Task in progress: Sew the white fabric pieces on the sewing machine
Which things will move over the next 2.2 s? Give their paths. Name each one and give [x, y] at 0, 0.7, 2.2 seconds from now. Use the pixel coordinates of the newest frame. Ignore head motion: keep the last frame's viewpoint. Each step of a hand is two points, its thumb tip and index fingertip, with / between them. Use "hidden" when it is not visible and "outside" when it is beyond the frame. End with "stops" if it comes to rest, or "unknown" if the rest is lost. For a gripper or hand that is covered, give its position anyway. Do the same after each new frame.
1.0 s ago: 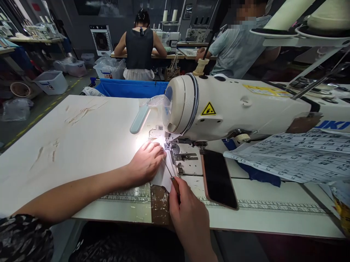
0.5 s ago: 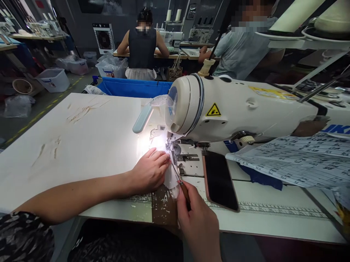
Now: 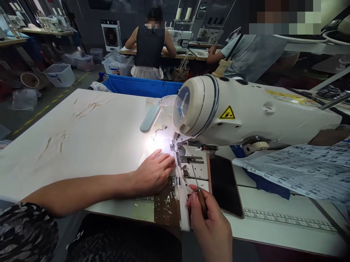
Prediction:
white fabric piece: [179, 182] [179, 182] [174, 161]
left hand: [169, 174]/[173, 167] [171, 171]/[171, 165] [164, 159]/[166, 156]
right hand: [192, 193]/[188, 187] [191, 193]/[194, 185] [170, 180]/[169, 170]

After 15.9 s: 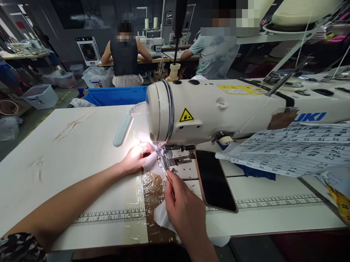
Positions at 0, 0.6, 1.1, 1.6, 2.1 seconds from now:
wooden-handled awl: [169, 180] [167, 174] [168, 171] stops

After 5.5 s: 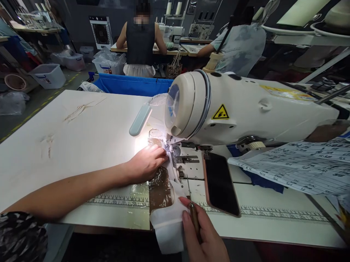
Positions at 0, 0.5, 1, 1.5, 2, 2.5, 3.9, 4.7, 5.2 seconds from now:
white fabric piece: [172, 207] [169, 201] [168, 194] [166, 191] [159, 186] [164, 181] [162, 177] stops
wooden-handled awl: [193, 211] [188, 196] [183, 184] [184, 184] [173, 190] [183, 183] [178, 176] [176, 174] [177, 173]
left hand: [162, 160]/[165, 162] [161, 163]/[165, 164] [160, 163]/[166, 162] [160, 162]/[163, 159] [167, 161]/[164, 161] [161, 150]/[162, 156] [164, 151]/[164, 155] stops
right hand: [184, 207]/[179, 196] [179, 195]/[175, 185] [178, 185]/[174, 177] [176, 184]/[173, 176] [164, 191]/[162, 180] [182, 189]/[180, 177] [184, 179]/[176, 170] stops

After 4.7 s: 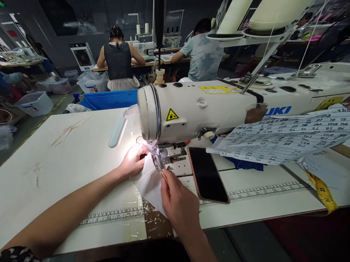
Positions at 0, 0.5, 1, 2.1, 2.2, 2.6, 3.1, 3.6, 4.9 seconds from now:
white fabric piece: [151, 182] [151, 183] [150, 182] [158, 202] [158, 201] [160, 201] [161, 195] [158, 188] [163, 182]
wooden-handled awl: [164, 175] [163, 174] [163, 173] [177, 211] [179, 215] [176, 207] [173, 202] [166, 193] [185, 192]
left hand: [152, 156]/[150, 160] [151, 158]/[151, 158] [151, 156]/[149, 160] [150, 172]/[157, 167] [150, 172]/[158, 165] [154, 179]/[157, 164] [156, 184]/[159, 167] [155, 182]/[157, 168] [155, 180]/[157, 169]

